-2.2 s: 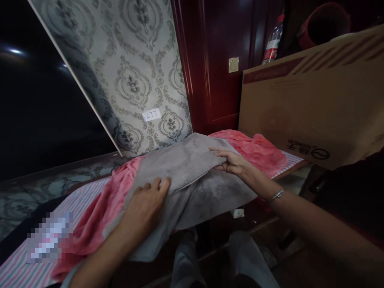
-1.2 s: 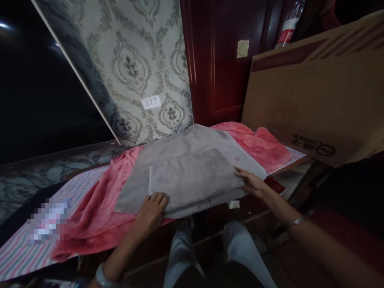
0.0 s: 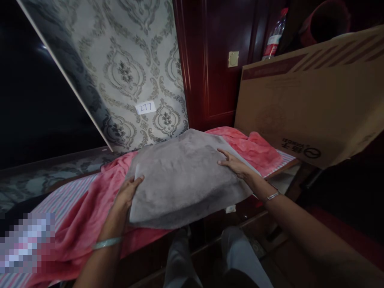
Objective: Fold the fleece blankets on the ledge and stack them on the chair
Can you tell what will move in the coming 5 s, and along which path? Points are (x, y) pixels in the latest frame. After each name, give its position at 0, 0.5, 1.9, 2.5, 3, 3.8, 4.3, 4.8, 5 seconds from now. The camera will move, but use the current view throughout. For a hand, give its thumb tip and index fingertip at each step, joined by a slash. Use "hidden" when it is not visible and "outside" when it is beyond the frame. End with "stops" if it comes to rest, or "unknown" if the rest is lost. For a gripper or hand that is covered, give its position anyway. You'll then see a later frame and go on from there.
folded gray fleece blanket: (182, 181) (182, 191) (179, 190) (187, 189) (183, 191) (185, 188) (193, 173) outside outside
left hand: (145, 178)/(145, 177) (146, 179)/(141, 172) (153, 185)/(145, 179) (154, 184)/(146, 178) (154, 184)/(146, 178) (176, 166)/(172, 169) (191, 149)/(182, 149) outside/(364, 119) outside
right hand: (218, 164)/(215, 149) (213, 167)/(213, 156) (198, 173)/(197, 162) (220, 174)/(218, 170) (207, 185)/(204, 182) (201, 190)/(202, 186) (239, 181)/(236, 171) unknown

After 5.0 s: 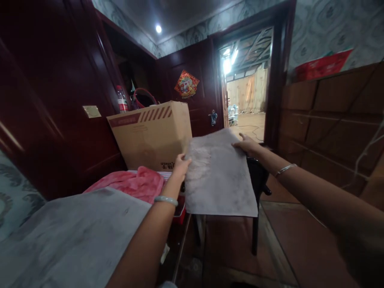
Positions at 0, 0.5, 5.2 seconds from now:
folded gray fleece blanket: (218, 173) (225, 179) hidden
stained gray fleece blanket: (75, 238) (75, 238) outside
left hand: (193, 158)/(187, 154) (195, 161)/(196, 157) unknown
right hand: (230, 145)/(231, 137) (235, 148)/(235, 149) (157, 208)/(159, 209)

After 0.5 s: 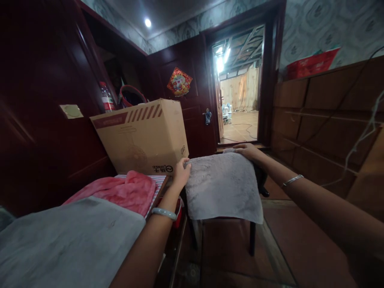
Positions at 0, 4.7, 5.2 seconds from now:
stained gray fleece blanket: (69, 244) outside outside
right hand: (232, 150)/(232, 150) (148, 218)/(150, 220) (154, 236)/(152, 237)

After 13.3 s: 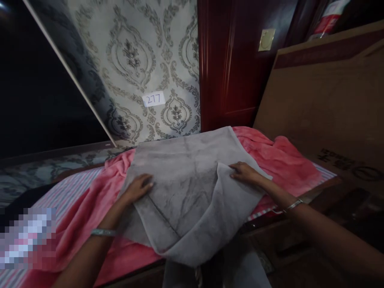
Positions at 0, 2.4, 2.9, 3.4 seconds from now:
stained gray fleece blanket: (189, 188) (182, 203) (184, 218) (184, 214)
right hand: (231, 175)/(227, 168) (221, 253)/(199, 242) (233, 287)/outside (210, 261)/(199, 271)

